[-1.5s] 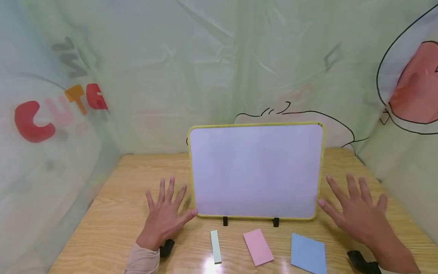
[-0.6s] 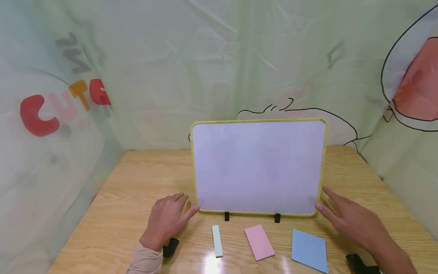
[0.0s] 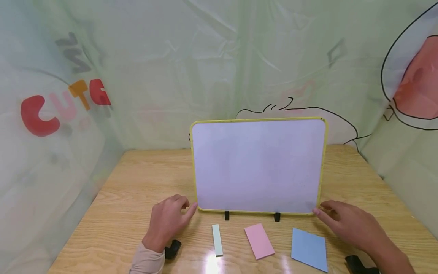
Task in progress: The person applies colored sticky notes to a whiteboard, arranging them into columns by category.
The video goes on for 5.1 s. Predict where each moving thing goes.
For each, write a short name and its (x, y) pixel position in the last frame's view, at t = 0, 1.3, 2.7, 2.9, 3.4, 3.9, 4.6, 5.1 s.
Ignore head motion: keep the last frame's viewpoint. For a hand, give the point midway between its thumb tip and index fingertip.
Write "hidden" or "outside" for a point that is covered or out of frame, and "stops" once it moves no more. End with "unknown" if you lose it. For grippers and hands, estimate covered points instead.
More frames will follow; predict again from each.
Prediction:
left hand: (202, 207) (261, 235) (304, 250) (305, 248) (305, 246) (303, 241) (303, 235) (302, 237)
right hand: (327, 209) (314, 237) (304, 234) (305, 234) (306, 235) (308, 242) (306, 241) (307, 233)

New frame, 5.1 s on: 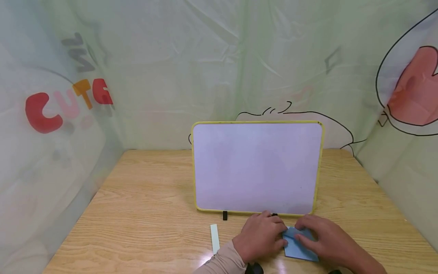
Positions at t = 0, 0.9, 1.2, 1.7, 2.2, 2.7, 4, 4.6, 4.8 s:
blue sticky note: (298, 235) (296, 232) (296, 230) (297, 229) (299, 227) (302, 225) (309, 214) (307, 196) (306, 187)
left hand: (298, 236) (300, 258) (300, 260) (299, 260) (299, 260) (298, 260) (299, 260) (300, 257) (299, 256)
right hand: (303, 233) (303, 230) (305, 228) (309, 225) (311, 221) (316, 216) (325, 206) (325, 189) (325, 182)

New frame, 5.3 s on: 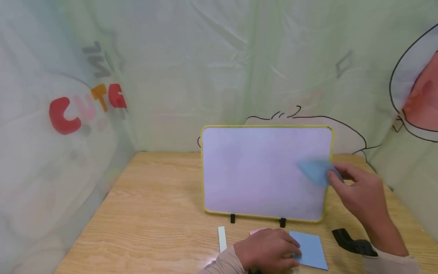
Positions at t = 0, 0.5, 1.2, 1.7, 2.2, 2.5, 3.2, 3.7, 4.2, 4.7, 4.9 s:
blue sticky note: (317, 171) (321, 156) (322, 139) (318, 141) (317, 142) (316, 143) (315, 143) (316, 144) (308, 145) (310, 146) (312, 146)
left hand: (309, 261) (308, 253) (303, 237) (303, 201) (311, 164) (315, 151) (318, 145) (317, 147) (311, 146) stops
right hand: (339, 169) (346, 157) (344, 145) (338, 147) (335, 149) (334, 151) (329, 153) (328, 154) (320, 146) (327, 144) (332, 144)

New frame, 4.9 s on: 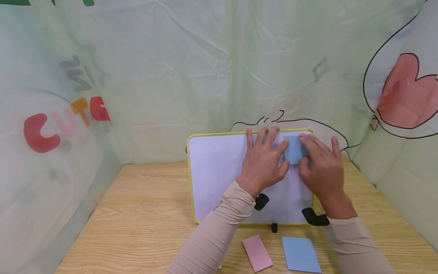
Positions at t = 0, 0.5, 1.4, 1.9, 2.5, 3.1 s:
right hand: (314, 146) (320, 144) (301, 147) (304, 148) (311, 147) (317, 153)

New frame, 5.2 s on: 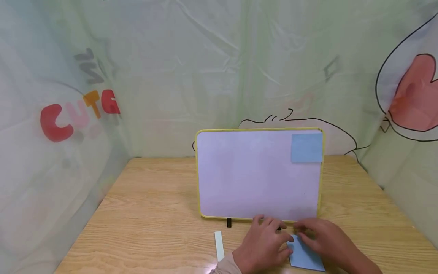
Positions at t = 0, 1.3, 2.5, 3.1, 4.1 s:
left hand: (302, 243) (299, 251) (300, 252) (302, 253) (303, 257)
right hand: (304, 232) (303, 250) (306, 238) (310, 248) (316, 231)

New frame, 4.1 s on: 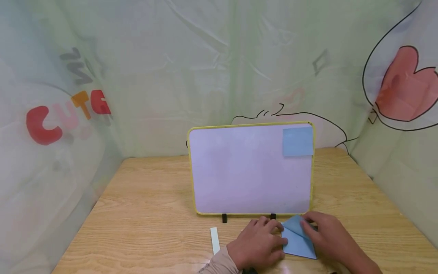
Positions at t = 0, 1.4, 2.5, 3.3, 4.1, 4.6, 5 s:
blue sticky note: (297, 227) (305, 221) (310, 213) (315, 206) (306, 184) (307, 176) (309, 171)
left hand: (297, 248) (296, 247) (296, 246) (296, 246) (294, 242) (295, 232) (296, 216)
right hand: (309, 222) (318, 215) (328, 207) (334, 203) (325, 183) (324, 177) (326, 172)

